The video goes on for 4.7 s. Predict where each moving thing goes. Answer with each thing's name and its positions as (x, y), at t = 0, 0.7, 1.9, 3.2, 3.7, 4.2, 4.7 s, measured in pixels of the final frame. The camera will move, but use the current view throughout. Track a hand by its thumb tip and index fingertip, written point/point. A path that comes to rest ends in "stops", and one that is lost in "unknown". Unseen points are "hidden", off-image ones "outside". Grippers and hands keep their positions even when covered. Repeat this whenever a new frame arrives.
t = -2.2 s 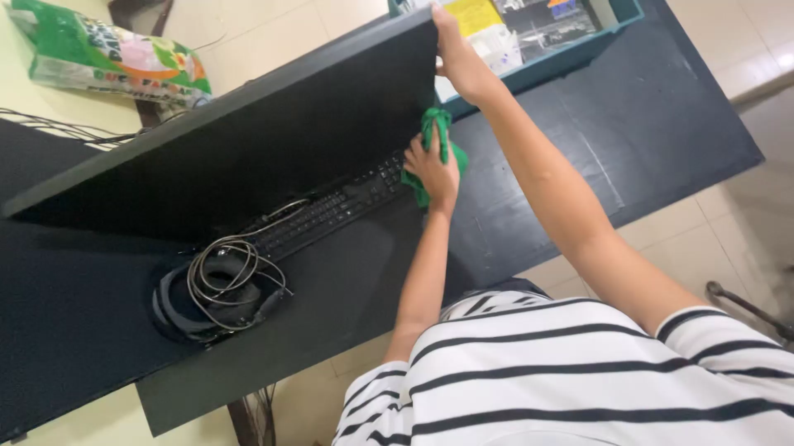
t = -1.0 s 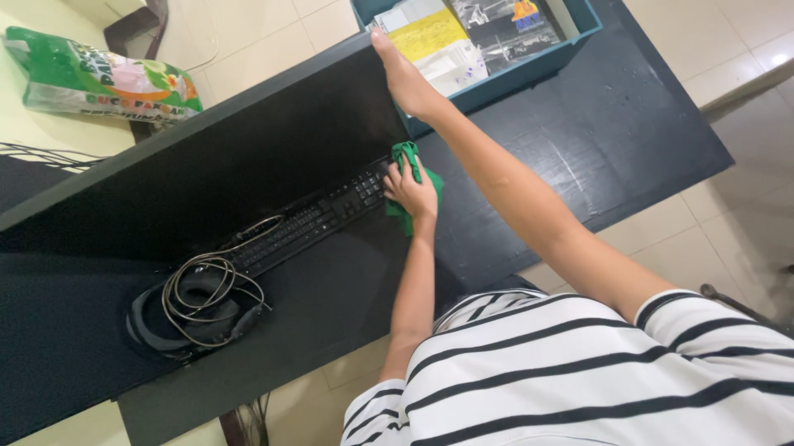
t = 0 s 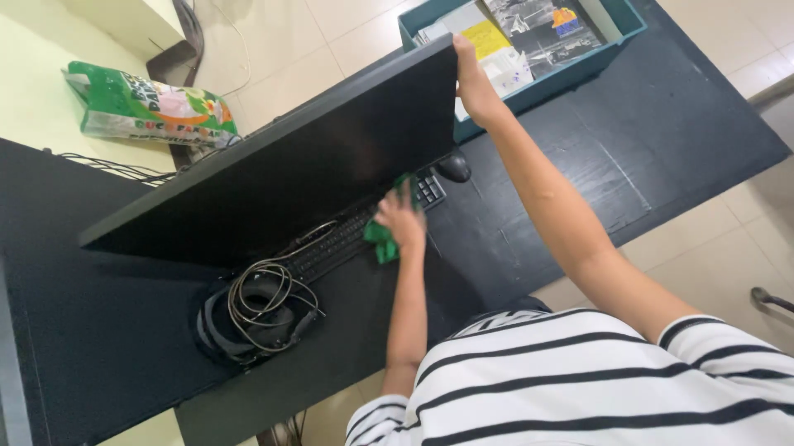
green cleaning cloth: (390, 225) (398, 209) (315, 228) (231, 235) (233, 216) (227, 222) (219, 232)
left hand: (417, 210)/(402, 182) (427, 189)/(420, 166) (276, 228)/(279, 231) (168, 250)/(152, 248) (162, 216)/(171, 225) (162, 232)/(137, 239) (167, 241)/(165, 232)
right hand: (462, 39)/(440, 41) (469, 34)/(445, 42) (491, 3)/outside outside outside outside outside

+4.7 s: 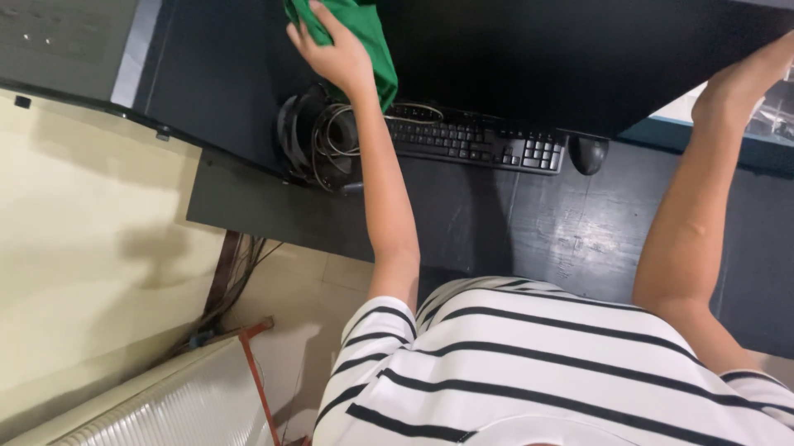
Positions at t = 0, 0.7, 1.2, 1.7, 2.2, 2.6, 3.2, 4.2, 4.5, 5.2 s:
green cleaning cloth: (357, 45) (373, 34) (334, 25) (347, 25) (349, 31) (350, 33) (354, 70) (376, 112) (370, 107) (408, 123)
left hand: (315, 8)/outside outside outside outside (309, 2)/outside outside (321, 46)/(309, 40) (343, 90)/(340, 92) (338, 89)/(341, 90) (383, 99)/(382, 103)
right hand: outside/(792, 1) (793, 21)/outside (785, 37)/outside outside outside outside outside outside outside (787, 43)/outside

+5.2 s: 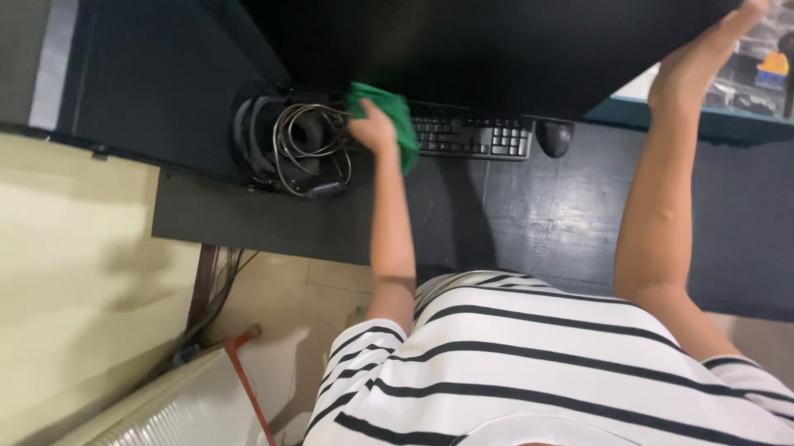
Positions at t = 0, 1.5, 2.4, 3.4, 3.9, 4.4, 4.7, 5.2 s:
green cleaning cloth: (388, 119) (553, 170) (584, 134) (505, 72) (506, 66) (517, 69) (532, 74) (499, 56)
left hand: (361, 96)/(360, 101) (557, 147)/(550, 138) (605, 111)/(595, 84) (565, 49)/(576, 25) (532, 52)/(556, 30) (568, 61)/(571, 34) (582, 70)/(587, 41) (515, 49)/(502, 43)
right hand: (752, 20)/outside (648, 31)/(613, 24) (648, 31)/(612, 50) unknown

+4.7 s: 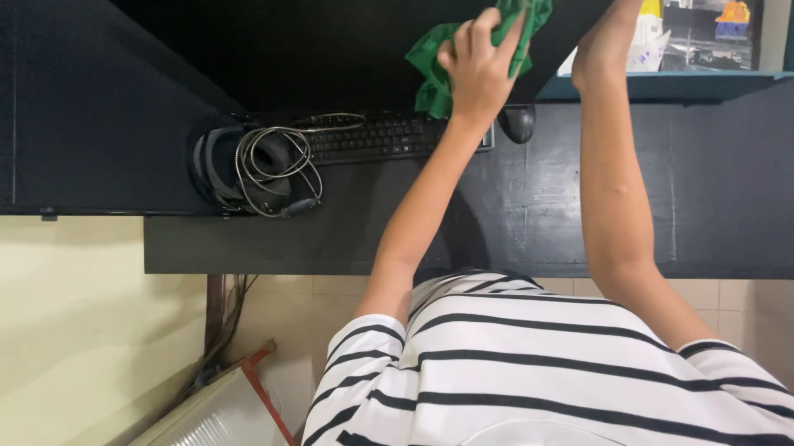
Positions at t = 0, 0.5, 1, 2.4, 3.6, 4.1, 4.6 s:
green cleaning cloth: (471, 55) (432, 43) (428, 61) (401, 90) (364, 157) (408, 189) (383, 218)
left hand: (520, 41)/(517, 11) (446, 34)/(432, 30) (439, 52)/(424, 37) (411, 88)/(391, 66) (338, 162)/(327, 146) (377, 193)/(324, 124) (388, 280)/(393, 268)
right hand: outside outside outside outside (420, 144)/(414, 136) (398, 160)/(397, 147) (444, 272)/(432, 263)

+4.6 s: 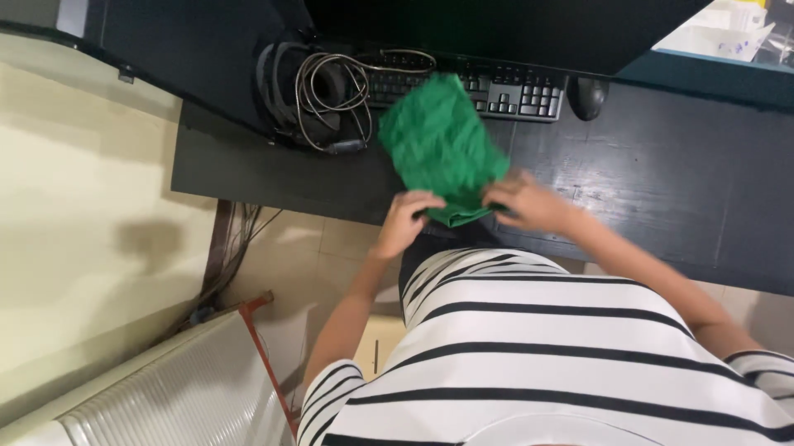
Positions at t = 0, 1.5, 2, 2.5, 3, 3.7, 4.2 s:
green cleaning cloth: (442, 149) (439, 165) (445, 170) (459, 176) (487, 74) (527, 108) (535, 71)
left hand: (430, 216)/(440, 203) (404, 175)/(396, 167) (437, 162)/(425, 127) (451, 183)/(447, 169) (485, 86)/(481, 57) (525, 120)/(537, 63) (537, 90)/(516, 71)
right hand: (494, 216)/(485, 204) (483, 169)/(486, 162) (455, 173)/(486, 137) (470, 163)/(516, 132) (506, 105)/(538, 55) (534, 130)/(558, 61) (558, 104)/(549, 73)

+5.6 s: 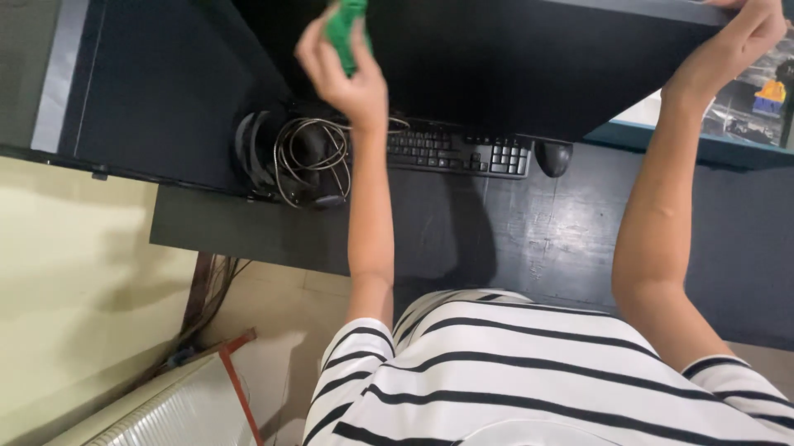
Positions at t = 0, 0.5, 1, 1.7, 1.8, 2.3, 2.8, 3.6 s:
green cleaning cloth: (345, 32) (334, 35) (418, 44) (379, 57) (371, 55) (387, 46) (381, 50) (357, 48)
left hand: (346, 23)/(326, 16) (330, 24)/(315, 11) (415, 58)/(412, 42) (388, 44)/(361, 35) (386, 45)/(362, 34) (384, 42)/(367, 26) (382, 38)/(365, 23) (363, 32)/(336, 18)
right hand: (766, 2)/(720, 24) outside/(730, 16) (768, 10)/(740, 6) unknown

